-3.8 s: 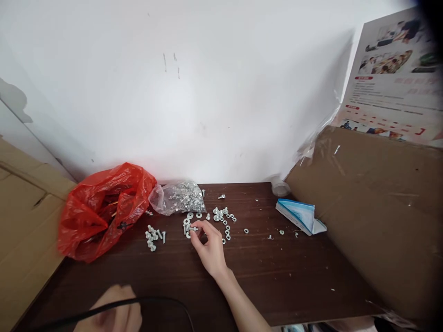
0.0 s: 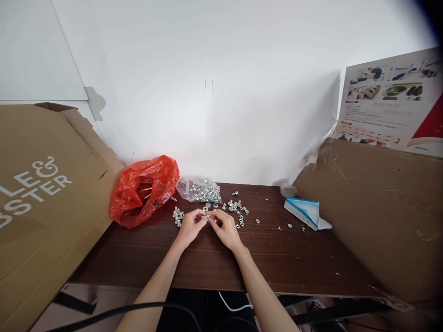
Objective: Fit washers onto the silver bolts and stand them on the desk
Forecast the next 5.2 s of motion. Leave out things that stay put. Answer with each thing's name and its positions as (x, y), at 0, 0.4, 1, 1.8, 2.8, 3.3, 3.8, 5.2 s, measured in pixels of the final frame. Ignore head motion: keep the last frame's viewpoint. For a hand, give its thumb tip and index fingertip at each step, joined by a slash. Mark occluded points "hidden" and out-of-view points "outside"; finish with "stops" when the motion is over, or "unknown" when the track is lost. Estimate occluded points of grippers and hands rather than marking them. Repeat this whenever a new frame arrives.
left hand: (206, 218)/(208, 218) (207, 217)/(208, 218) (208, 218)/(210, 218) (210, 223)/(212, 220) (211, 221)/(212, 222) (210, 223)/(212, 223) stops
right hand: (210, 219)/(205, 215) (209, 217)/(207, 218) (209, 216)/(209, 220) (211, 214)/(212, 226) (210, 215)/(216, 228) (209, 217)/(215, 230) (210, 217)/(216, 226) (211, 217)/(212, 229)

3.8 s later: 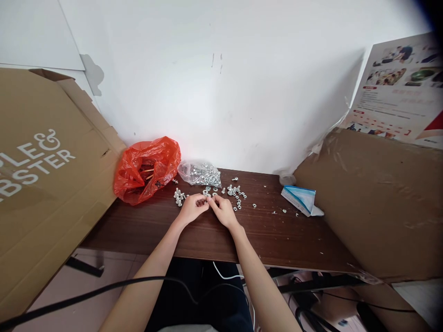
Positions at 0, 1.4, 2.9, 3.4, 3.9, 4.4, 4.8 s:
left hand: (208, 203)/(210, 204) (209, 205)/(211, 206) (209, 199)/(210, 202) (208, 199)/(209, 202) (205, 197)/(201, 206) (205, 197)/(200, 205) (206, 192)/(207, 199)
right hand: (208, 198)/(213, 207) (209, 198)/(210, 209) (210, 201)/(208, 198) (208, 200)/(207, 197) (206, 201)/(207, 206) (205, 205)/(205, 201) (208, 200)/(209, 198)

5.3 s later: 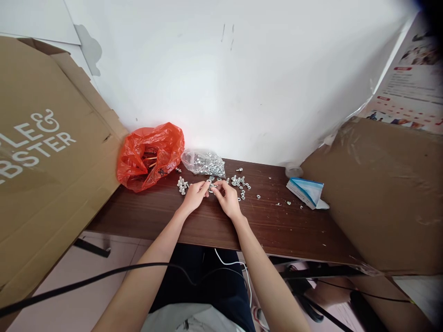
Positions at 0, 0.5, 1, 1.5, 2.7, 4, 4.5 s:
left hand: (209, 182)/(208, 194) (211, 185)/(208, 187) stops

